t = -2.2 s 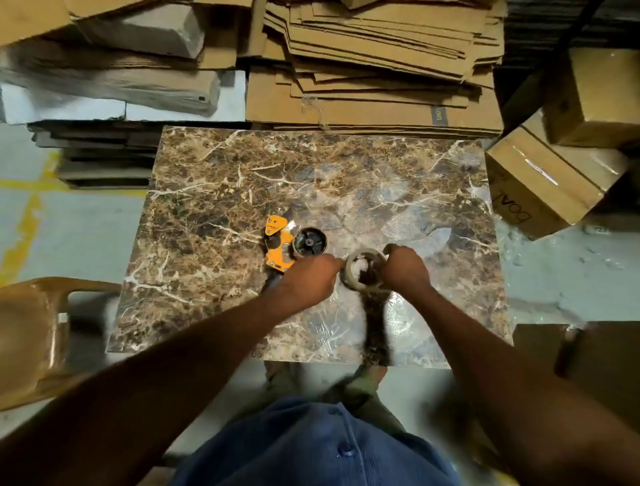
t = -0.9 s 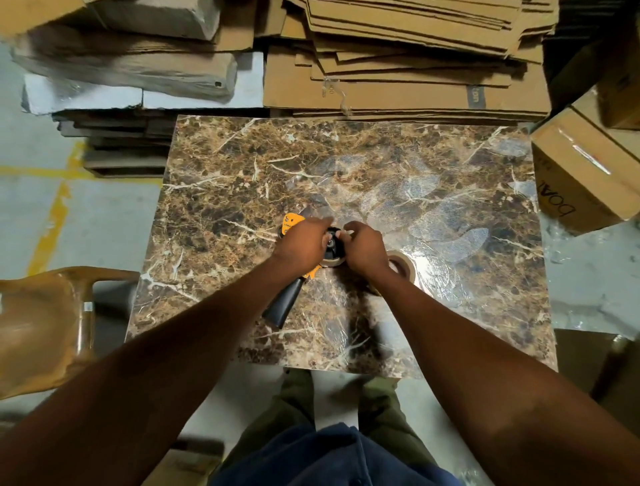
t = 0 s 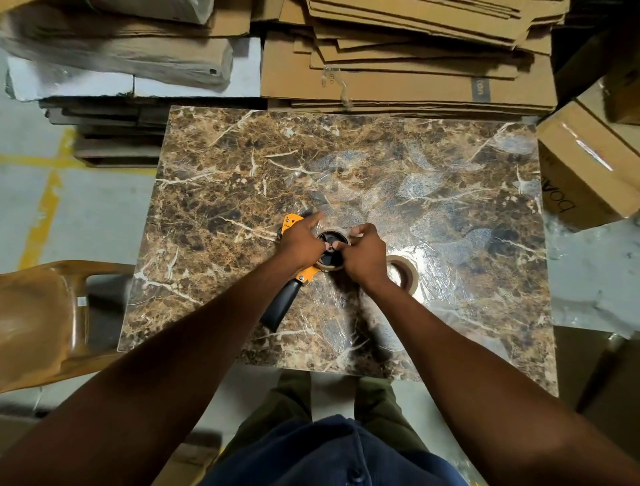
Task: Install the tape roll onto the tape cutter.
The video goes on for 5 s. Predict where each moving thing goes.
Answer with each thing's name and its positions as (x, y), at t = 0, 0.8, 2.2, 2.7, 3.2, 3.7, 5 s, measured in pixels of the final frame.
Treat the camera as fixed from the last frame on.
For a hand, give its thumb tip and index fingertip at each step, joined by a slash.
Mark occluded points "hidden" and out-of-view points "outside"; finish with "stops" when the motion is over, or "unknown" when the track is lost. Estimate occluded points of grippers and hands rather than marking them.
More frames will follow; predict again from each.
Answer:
empty brown cardboard tape core: (331, 250) (332, 248) (328, 252) (327, 248) (357, 219) (407, 222) (403, 230)
left hand: (321, 246)/(319, 211) (321, 247)/(333, 209) (333, 250)/(321, 194) (333, 251)/(321, 196) (353, 198)/(355, 191) (405, 215)/(404, 194) (382, 277)/(382, 251)
right hand: (339, 244)/(354, 234) (335, 269)/(342, 212) (317, 273)/(329, 233) (311, 271)/(328, 224) (340, 243)/(370, 190) (396, 241)/(416, 200) (390, 304)/(415, 263)

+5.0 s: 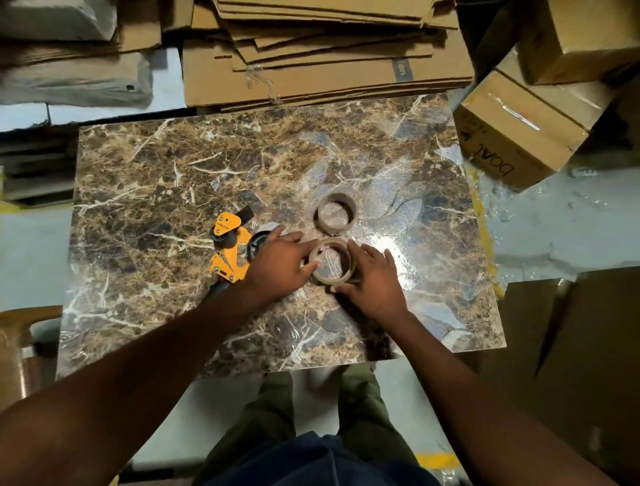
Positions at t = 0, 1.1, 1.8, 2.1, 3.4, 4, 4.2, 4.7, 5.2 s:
tan packing tape roll: (331, 262) (258, 248) (258, 246) (257, 247) (260, 250) (260, 249) (260, 250) (264, 256) (267, 256)
left hand: (319, 263)/(317, 238) (248, 259)/(250, 222) (243, 250)/(249, 223) (243, 251)/(250, 226) (250, 258)/(253, 225) (218, 259)/(203, 244) (228, 263)/(208, 237) (218, 239)/(219, 229) (248, 269)/(248, 244)
right hand: (330, 288)/(350, 243) (274, 268)/(269, 223) (272, 241)/(273, 225) (274, 241)/(273, 227) (268, 263)/(265, 224) (258, 264)/(277, 233) (265, 262)/(284, 243) (261, 272)/(290, 237) (268, 272)/(283, 224)

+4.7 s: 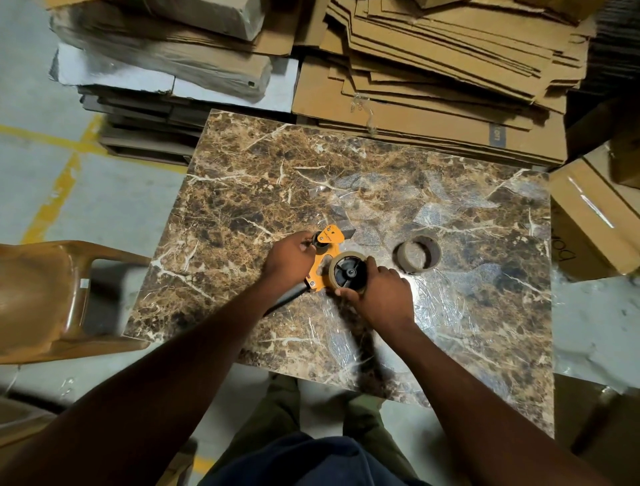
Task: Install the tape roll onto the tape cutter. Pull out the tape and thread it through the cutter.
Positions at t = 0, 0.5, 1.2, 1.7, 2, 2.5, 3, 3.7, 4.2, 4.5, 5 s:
left hand: (308, 244)/(310, 234) (327, 280)/(331, 256) (319, 270)/(325, 274) (312, 269)/(316, 264) (316, 274)/(323, 265) (323, 274)/(322, 275) (322, 278)/(322, 278) (345, 259)/(343, 247) (340, 272)/(355, 247) (344, 275)/(354, 250) (339, 253)/(341, 248)
right hand: (340, 287)/(373, 262) (345, 288)/(369, 249) (329, 286)/(363, 258) (331, 288)/(352, 255) (331, 290)/(349, 252) (332, 291)/(351, 250) (333, 293)/(350, 251) (358, 280)/(369, 273) (354, 275)/(375, 265) (361, 274)/(381, 266) (360, 259)/(360, 265)

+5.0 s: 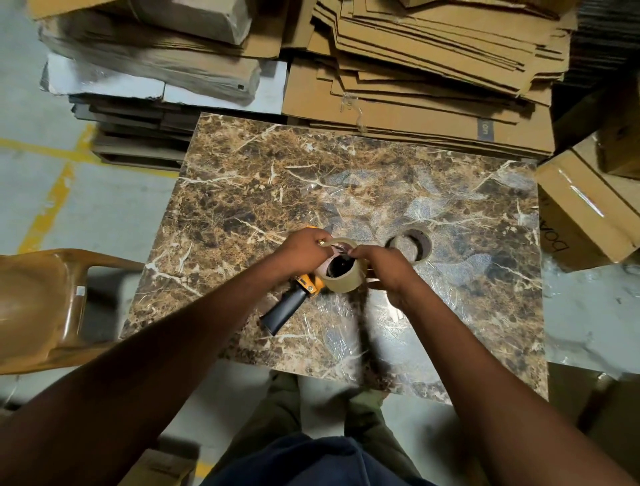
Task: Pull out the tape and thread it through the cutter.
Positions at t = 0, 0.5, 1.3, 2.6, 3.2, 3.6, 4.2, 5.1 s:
tan packing tape roll: (342, 267) (354, 254) (344, 264) (345, 264) (344, 268) stops
left hand: (331, 249)/(333, 244) (340, 235)/(337, 243) (334, 251)/(335, 238) (334, 254)/(339, 240) (333, 253)/(340, 237) (309, 250)/(312, 249) (318, 283)/(314, 271) (328, 292)/(325, 292)
right hand: (351, 253)/(352, 259) (358, 268)/(348, 249) (361, 261)/(362, 274) (363, 265)/(354, 275) (353, 270)/(365, 283) (380, 283)/(371, 288) (377, 282)/(365, 279) (359, 278)/(357, 295)

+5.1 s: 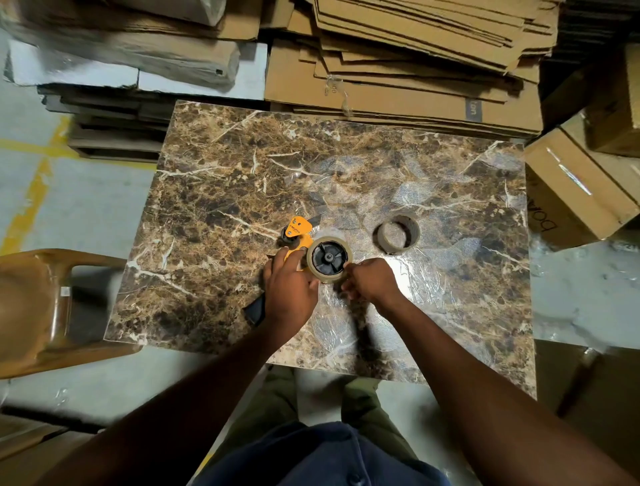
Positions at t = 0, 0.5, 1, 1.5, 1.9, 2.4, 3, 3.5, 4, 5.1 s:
tan packing tape roll: (329, 259) (329, 258) (327, 265) (326, 257) (320, 261) (320, 261) (321, 261) (327, 262) (329, 262) (335, 272)
left hand: (316, 283)/(313, 283) (312, 283)/(309, 278) (298, 271)/(296, 280) (289, 260)/(287, 262) (290, 257)/(292, 253) (292, 256)/(295, 252) (290, 256)/(298, 244) (291, 256)/(292, 252) (299, 255)/(300, 257) (327, 268)/(325, 253)
right hand: (347, 267)/(345, 285) (339, 263)/(355, 257) (317, 289)/(330, 243) (309, 273)/(321, 227) (303, 257)/(310, 251) (304, 255)/(310, 252) (307, 267)/(308, 259) (321, 258)/(330, 236) (338, 259)/(344, 259) (343, 263)/(350, 262)

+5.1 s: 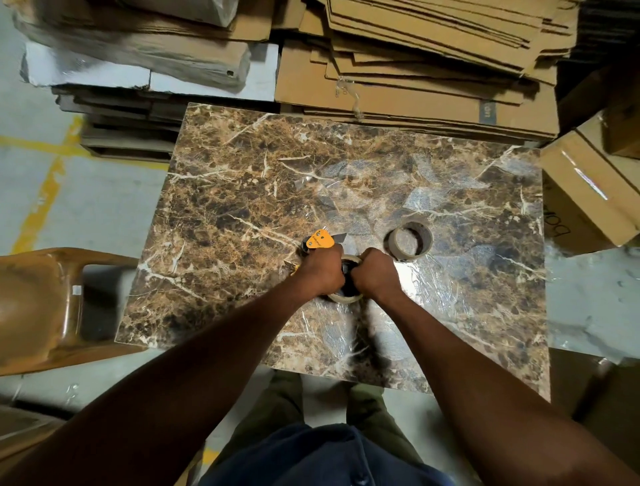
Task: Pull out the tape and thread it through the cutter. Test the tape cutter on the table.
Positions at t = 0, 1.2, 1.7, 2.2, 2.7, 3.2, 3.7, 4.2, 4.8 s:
left hand: (337, 275)/(335, 259) (342, 267)/(341, 259) (342, 262)/(338, 246) (326, 274)/(330, 259) (319, 269)/(336, 250) (332, 270)/(341, 253) (316, 302)/(309, 276) (315, 285)/(318, 277) (308, 267)/(306, 261)
right hand: (354, 270)/(360, 269) (335, 298)/(340, 289) (366, 271)/(369, 281) (361, 276)/(372, 282) (352, 282)/(365, 262) (354, 284)/(366, 301) (355, 288)/(359, 274) (354, 283)/(344, 244) (344, 278)/(322, 241)

